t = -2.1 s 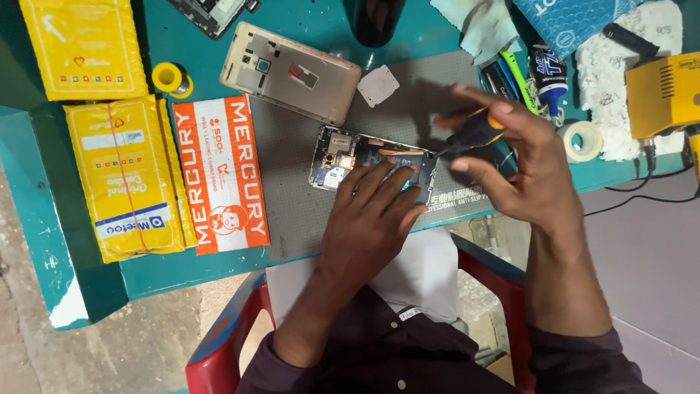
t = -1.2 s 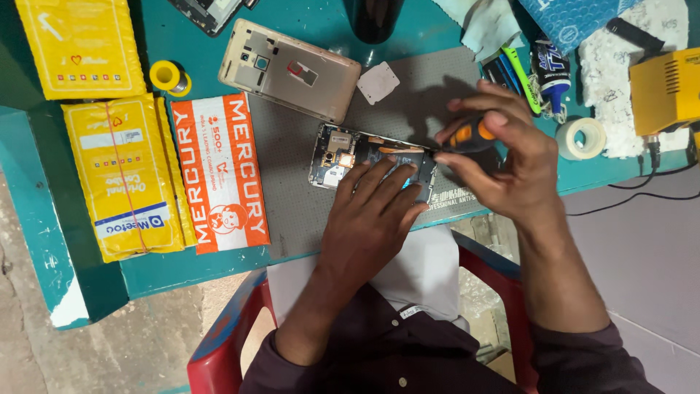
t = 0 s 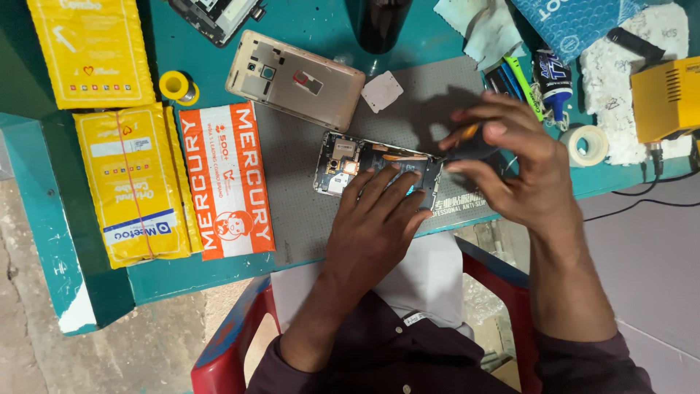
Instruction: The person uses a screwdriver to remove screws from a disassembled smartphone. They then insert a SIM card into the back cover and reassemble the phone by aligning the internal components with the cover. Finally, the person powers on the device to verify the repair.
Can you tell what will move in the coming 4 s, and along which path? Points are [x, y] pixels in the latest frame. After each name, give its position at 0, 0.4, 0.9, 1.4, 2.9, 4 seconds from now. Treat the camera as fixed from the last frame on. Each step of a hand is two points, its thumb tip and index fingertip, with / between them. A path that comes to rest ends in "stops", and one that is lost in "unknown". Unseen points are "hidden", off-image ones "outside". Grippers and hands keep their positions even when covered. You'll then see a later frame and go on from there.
black and orange screwdriver: [474, 143] [474, 137] [472, 136] [473, 129] [480, 132] [458, 107]
opened smartphone body with battery: [378, 172] [376, 169] [375, 170] [375, 168] [375, 173] [362, 189]
left hand: [428, 217]/[419, 194] [427, 217]/[418, 193] [427, 216]/[418, 193] [427, 216]/[416, 193] [425, 219]/[418, 195] [307, 286]/[302, 265]
right hand: [445, 173]/[482, 124] [446, 171]/[485, 112] [444, 158]/[495, 99] [449, 151]/[499, 100] [461, 151]/[517, 127] [377, 244]/[397, 146]

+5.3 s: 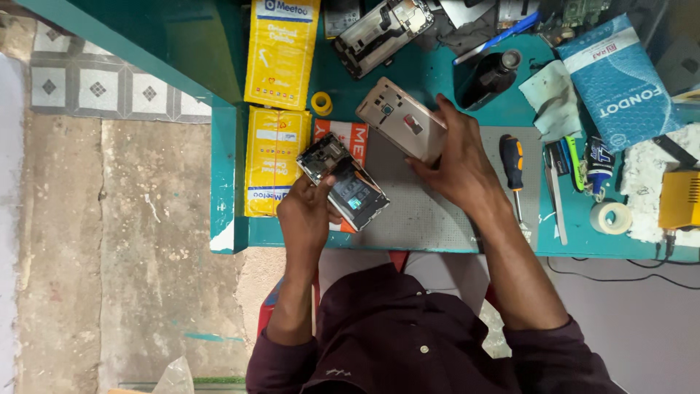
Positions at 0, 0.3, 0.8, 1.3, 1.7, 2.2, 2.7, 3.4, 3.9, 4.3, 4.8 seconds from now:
opened smartphone body with battery: [342, 183] [342, 178] [345, 162] stops
gold phone back cover: [404, 121] [427, 151] [442, 190] [435, 201] [433, 203] [434, 202] [433, 200] [442, 189] [444, 191] [431, 183] [429, 166]
SIM tray with red SIM card: [412, 125] [434, 154] [451, 198] [448, 211] [450, 214] [448, 214] [450, 218] [456, 201] [461, 197] [446, 181] [457, 195]
left hand: [331, 177]/[329, 175] [329, 177]/[316, 190] [428, 212]/[429, 200] [433, 215]/[438, 210] [434, 217]/[438, 210] [435, 217]/[439, 214] [435, 215]/[438, 213] [444, 207]/[440, 190] [433, 204]/[421, 170] [436, 216]/[424, 189] [452, 205]/[454, 188]
right hand: [410, 164]/[444, 95] [426, 190]/[482, 132] [441, 234]/[516, 193] [460, 222]/[468, 197] [450, 218]/[444, 193] [445, 219]/[448, 197] [444, 223]/[453, 204] [458, 197]/[471, 190] [467, 198]/[472, 187] [455, 185]/[457, 176] [464, 196]/[468, 178]

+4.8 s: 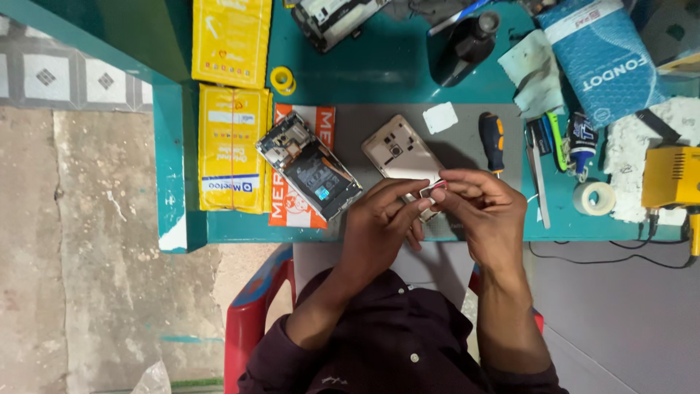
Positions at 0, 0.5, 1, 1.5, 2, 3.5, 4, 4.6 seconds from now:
SIM tray with red SIM card: [433, 188] [426, 186] [421, 187] [421, 187] [421, 189] [421, 190] [420, 193] [397, 224]
left hand: [427, 204]/[429, 185] [418, 195]/[424, 179] [413, 193]/[423, 186] [413, 194]/[422, 184] [413, 196]/[419, 181] [410, 199]/[411, 193] [411, 203]/[414, 200] [391, 230]/[395, 224]
right hand: [440, 193]/[444, 173] [440, 191]/[444, 181] [428, 191]/[432, 178] [427, 188]/[432, 176] [430, 194]/[431, 177] [430, 198]/[433, 171] [434, 198]/[433, 183] [461, 188]/[462, 175]

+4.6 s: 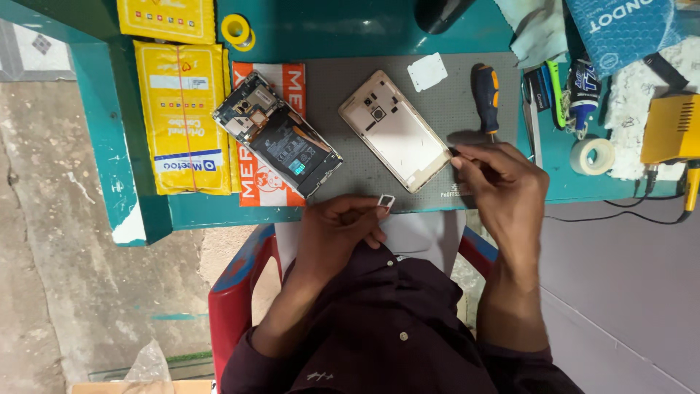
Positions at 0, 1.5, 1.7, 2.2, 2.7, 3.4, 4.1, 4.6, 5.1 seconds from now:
gold phone back cover: [395, 131] [413, 115] [414, 116] [419, 114] [407, 135] [401, 155] [392, 164] [395, 162] [404, 164]
SIM tray with red SIM card: [386, 204] [357, 84] stops
left hand: [380, 211]/[384, 204] [334, 76]/[337, 76] [341, 85]/[342, 84] [406, 136]/[392, 124] [405, 138]/[388, 116] [397, 160]/[370, 134] [389, 166]/[360, 134] [394, 169]/[362, 131] [406, 175]/[373, 139]
right hand: [455, 161]/[457, 146] [446, 143]/[454, 141] [448, 143]/[456, 142] [448, 144]/[458, 140] [449, 151]/[459, 144] [448, 138]/[456, 125] [432, 147]/[439, 140] [414, 151]/[427, 127] [415, 149]/[439, 115]

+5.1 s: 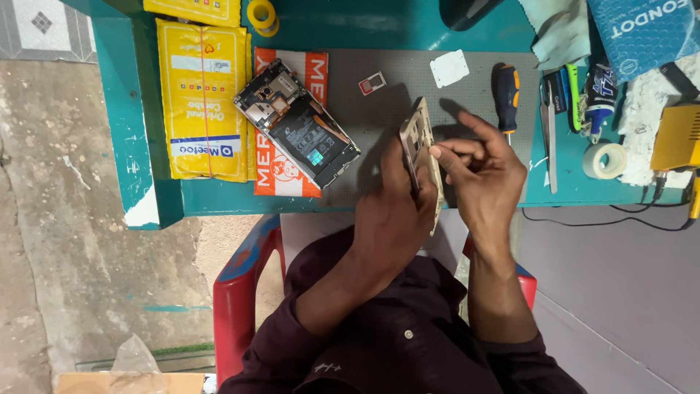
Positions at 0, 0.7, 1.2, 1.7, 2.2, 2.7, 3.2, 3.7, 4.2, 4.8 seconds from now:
gold phone back cover: [422, 162] [422, 160] [420, 162] [418, 160] [415, 161] [419, 162] [419, 161] [453, 119] [412, 124] [389, 159]
left hand: [428, 173]/[396, 135] [422, 167]/[393, 127] [419, 168]/[393, 128] [417, 164]/[390, 124] [414, 166]/[388, 127] [420, 169]/[395, 129] [426, 167]/[400, 127] [457, 142]/[440, 91] [420, 114]/[405, 103] [378, 149]/[370, 118]
right hand: [436, 147]/[461, 114] [437, 140]/[441, 130] [437, 142]/[438, 133] [437, 142]/[437, 131] [437, 145]/[433, 132] [434, 145]/[432, 137] [431, 145]/[430, 136] [461, 130]/[451, 124] [475, 133]/[473, 122] [451, 122]/[454, 113]

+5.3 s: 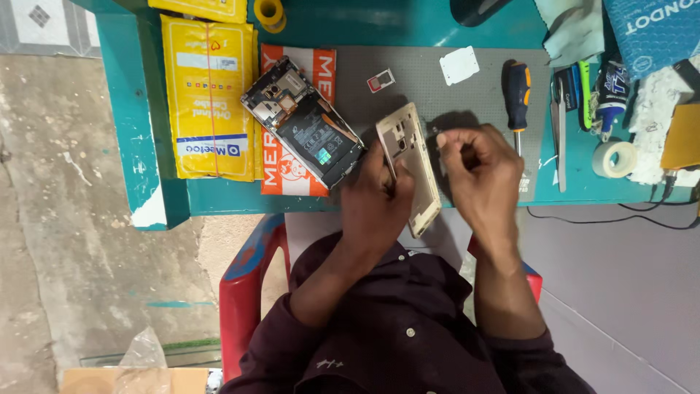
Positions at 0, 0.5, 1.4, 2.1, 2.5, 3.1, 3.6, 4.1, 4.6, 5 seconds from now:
left hand: [402, 166]/[391, 141] [413, 172]/[398, 141] [422, 176]/[395, 138] [422, 179]/[397, 138] [423, 183]/[400, 138] [417, 180]/[401, 131] [419, 178]/[403, 130] [418, 179]/[401, 130] stops
right hand: [444, 139]/[449, 138] [423, 142]/[430, 140] [424, 142]/[423, 137] [432, 141]/[427, 135] [429, 139]/[427, 138] [432, 140]/[429, 132] [428, 139]/[429, 127] [425, 139]/[438, 116] [425, 139]/[431, 124] [428, 138]/[440, 116]

